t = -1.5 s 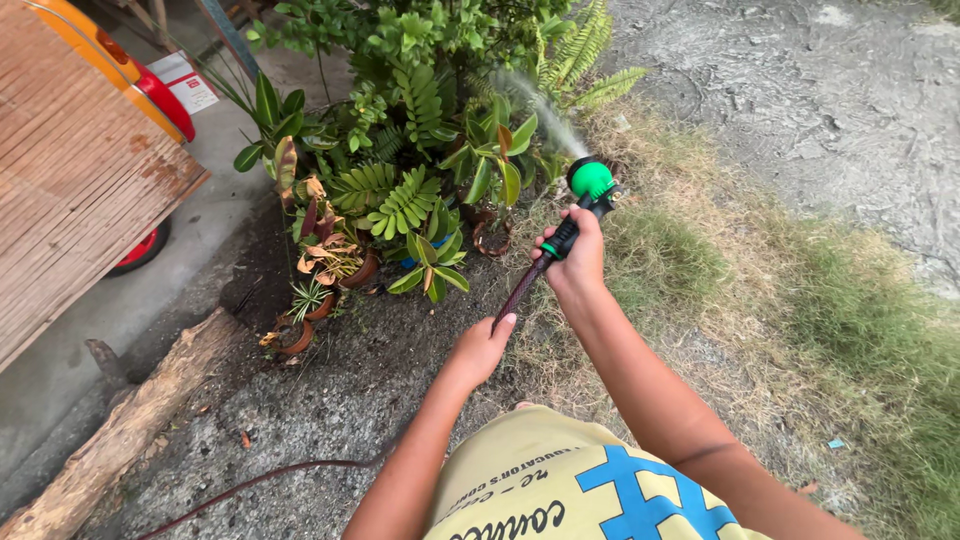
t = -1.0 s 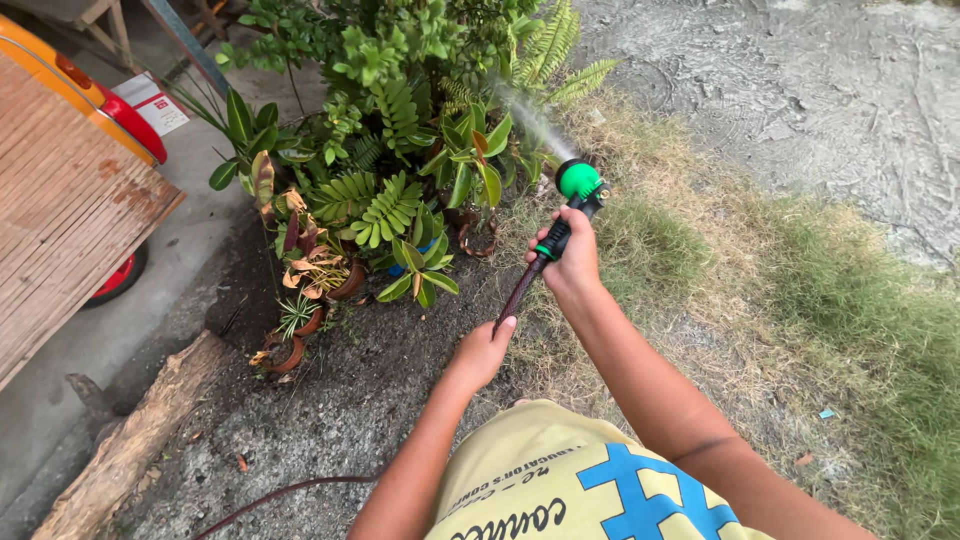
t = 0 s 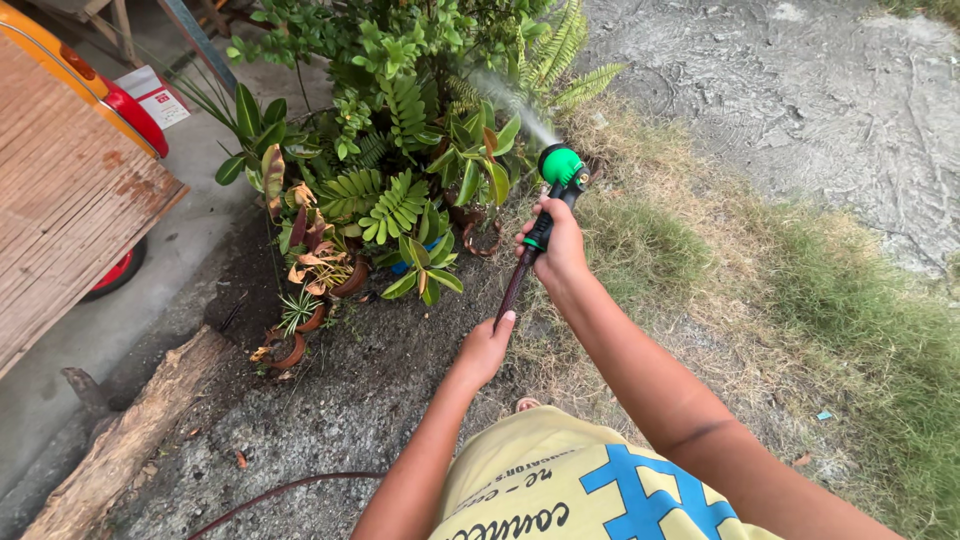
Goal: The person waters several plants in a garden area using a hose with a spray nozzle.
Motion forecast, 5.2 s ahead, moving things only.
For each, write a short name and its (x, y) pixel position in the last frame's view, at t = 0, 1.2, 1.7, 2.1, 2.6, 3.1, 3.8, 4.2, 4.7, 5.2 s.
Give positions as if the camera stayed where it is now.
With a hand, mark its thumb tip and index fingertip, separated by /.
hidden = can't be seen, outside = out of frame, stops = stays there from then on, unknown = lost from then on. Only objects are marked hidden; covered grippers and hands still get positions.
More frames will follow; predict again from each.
garden hose with green and black spray nozzle: (546, 218) (580, 237) (575, 239) (545, 257) (542, 268) (527, 268) (491, 244) (487, 243) (443, 264) (406, 256)
left hand: (511, 314)/(503, 342) (536, 322)/(526, 351) (533, 324)/(522, 353) (518, 342)/(511, 374) (518, 350)/(512, 385) (510, 352)/(506, 386) (477, 334)/(476, 368) (474, 331)/(471, 368) (453, 351)/(458, 388) (422, 343)/(435, 375)
right hand: (547, 198)/(539, 210) (584, 217)/(575, 228) (579, 217)/(571, 228) (544, 238)/(538, 251) (539, 248)/(535, 263) (522, 248)/(518, 265) (485, 221)/(481, 238) (482, 220)/(479, 236) (432, 245)/(433, 263) (394, 238)/(396, 256)

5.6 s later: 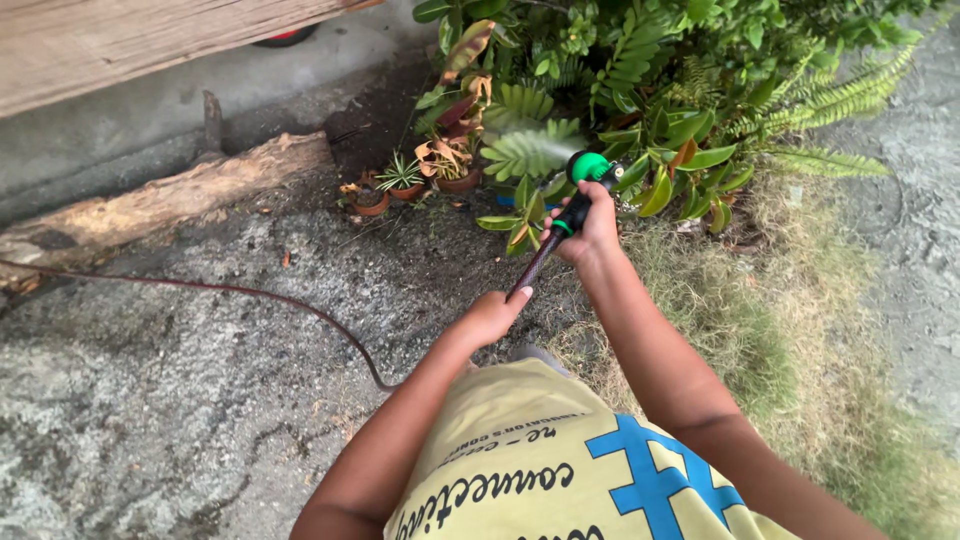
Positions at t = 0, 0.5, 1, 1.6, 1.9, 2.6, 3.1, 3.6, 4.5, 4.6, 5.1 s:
garden hose with green and black spray nozzle: (576, 207) (567, 195) (584, 174) (576, 171) (565, 170) (559, 155) (566, 156) (580, 144) (583, 181) (596, 202) (675, 258)
left hand: (528, 290)/(512, 319) (525, 279)/(509, 316) (537, 259)/(516, 293) (531, 259)/(515, 293) (525, 258)/(509, 293) (516, 249)/(502, 285) (517, 248)/(504, 284) (531, 243)/(523, 264) (525, 275)/(509, 306) (531, 289)/(513, 318) (578, 332)/(561, 350)
right hand: (582, 180)/(568, 198) (570, 170)/(560, 189) (591, 146)/(578, 164) (580, 143)/(568, 162) (571, 141)/(561, 161) (563, 126)/(552, 145) (570, 128)/(560, 145) (586, 116)/(575, 133) (591, 159)/(580, 173) (607, 182)/(598, 192) (694, 244)/(674, 247)

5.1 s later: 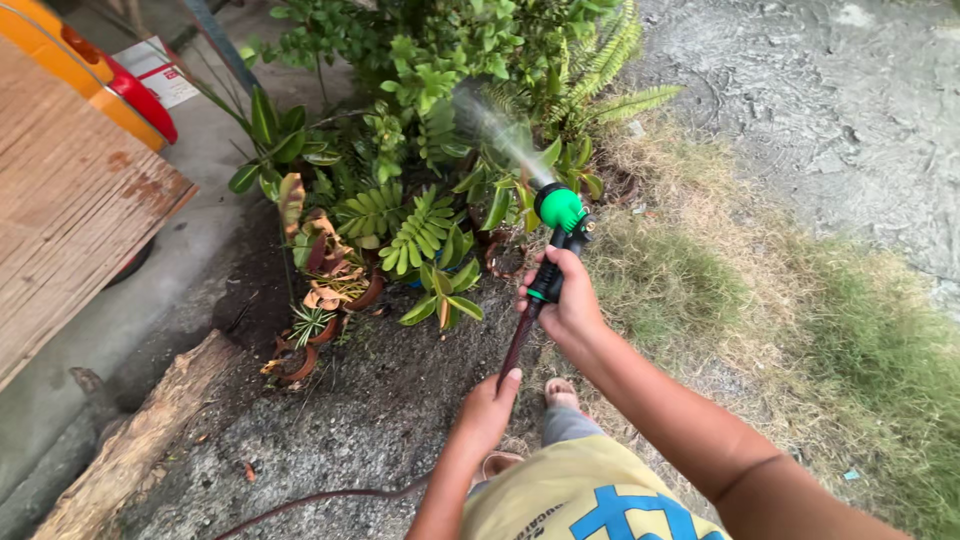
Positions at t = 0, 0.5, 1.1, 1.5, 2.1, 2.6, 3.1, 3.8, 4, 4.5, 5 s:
garden hose with green and black spray nozzle: (550, 266) (596, 248) (631, 222) (633, 207) (616, 211) (583, 225) (647, 233) (668, 224) (667, 224) (641, 226) (601, 252)
left hand: (515, 373)/(515, 395) (552, 349)/(542, 377) (578, 318)/(559, 351) (582, 305)/(563, 339) (574, 311)/(558, 343) (550, 320)/(538, 354) (593, 310)/(574, 340) (611, 304)/(590, 334) (611, 303)/(589, 334) (595, 307)/(575, 340) (565, 331)/(548, 360)
right hand: (553, 250)/(541, 259) (601, 229)/(589, 241) (640, 200)/(624, 211) (642, 181)/(626, 197) (621, 188)/(607, 202) (587, 203)/(577, 218) (655, 211)/(642, 224) (678, 202)/(665, 215) (675, 203)/(660, 215) (649, 203)/(635, 217) (605, 230)/(594, 246)

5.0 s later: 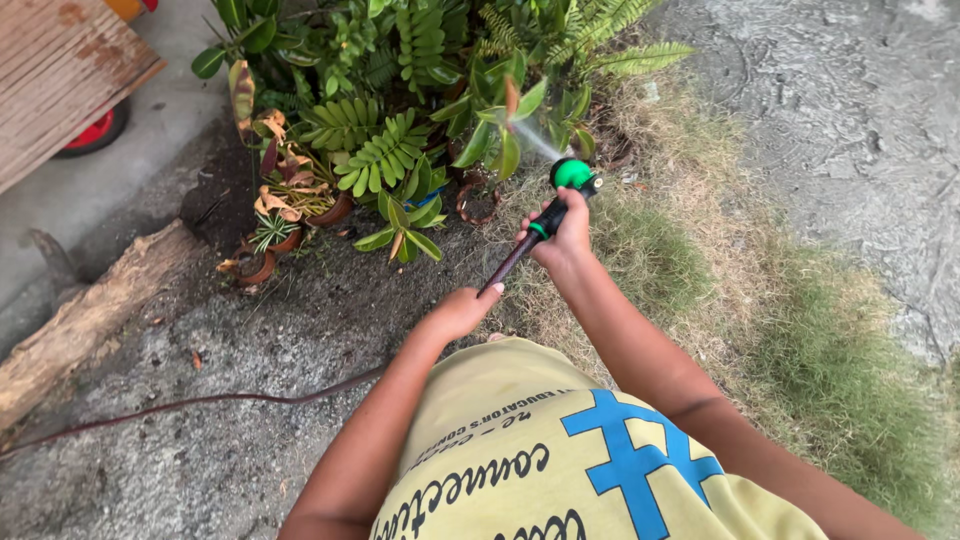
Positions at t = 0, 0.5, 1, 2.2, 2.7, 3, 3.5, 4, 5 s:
garden hose with green and black spray nozzle: (554, 212) (531, 238) (509, 247) (407, 229) (357, 242) (350, 242) (344, 241) (340, 238) (380, 202)
left hand: (500, 287)/(480, 312) (488, 316)/(477, 345) (473, 329)/(468, 353) (397, 324)/(400, 352) (361, 338)/(373, 372) (356, 336)/(370, 370) (352, 334)/(366, 374) (353, 332)/(366, 363) (365, 295)/(369, 332)
right hand: (561, 189)/(548, 204) (535, 216)/(525, 233) (510, 225)/(503, 242) (399, 204)/(397, 226) (344, 218)/(347, 239) (335, 219)/(339, 239) (327, 220)/(331, 238) (319, 218)/(323, 237) (372, 177)/(370, 198)

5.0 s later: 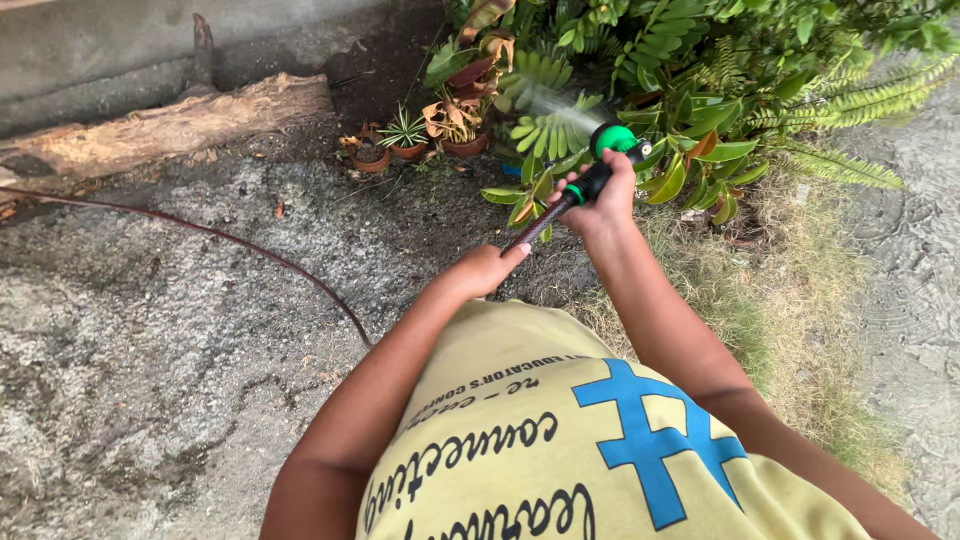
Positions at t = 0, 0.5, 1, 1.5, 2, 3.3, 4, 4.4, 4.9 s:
garden hose with green and black spray nozzle: (594, 175) (591, 173) (575, 177) (576, 161) (586, 150) (623, 154) (515, 189) (437, 195) (435, 194)
left hand: (527, 248)/(500, 280) (526, 246)/(497, 281) (517, 248)/(492, 282) (515, 247)/(496, 279) (522, 241)/(502, 276) (546, 236)/(525, 266) (474, 269)/(467, 307) (421, 280)/(441, 301) (419, 280)/(433, 310)
right hand: (607, 150)/(589, 167) (604, 145)/(587, 164) (582, 154)/(571, 171) (581, 141)/(569, 154) (591, 130)/(579, 139) (634, 131)/(620, 143) (517, 167)/(510, 182) (432, 171)/(430, 188) (431, 171)/(428, 189)

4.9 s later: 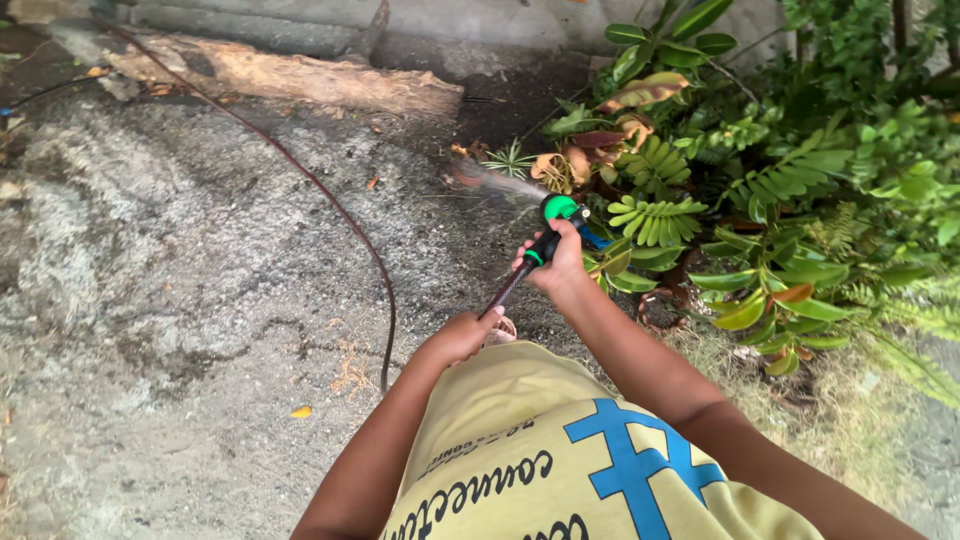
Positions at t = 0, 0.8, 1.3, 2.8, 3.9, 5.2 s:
garden hose with green and black spray nozzle: (546, 241) (690, 307) (756, 389) (779, 400) (844, 495) (848, 508)
left hand: (499, 310)/(498, 342) (601, 344)/(565, 366) (642, 392)/(602, 398) (655, 407)/(617, 409) (719, 473)/(664, 463) (714, 481)/(663, 473)
right hand: (551, 220)/(541, 234) (707, 294)/(687, 298) (786, 384)/(763, 381) (811, 401)/(793, 391) (864, 495)/(843, 489) (875, 512)/(850, 501)

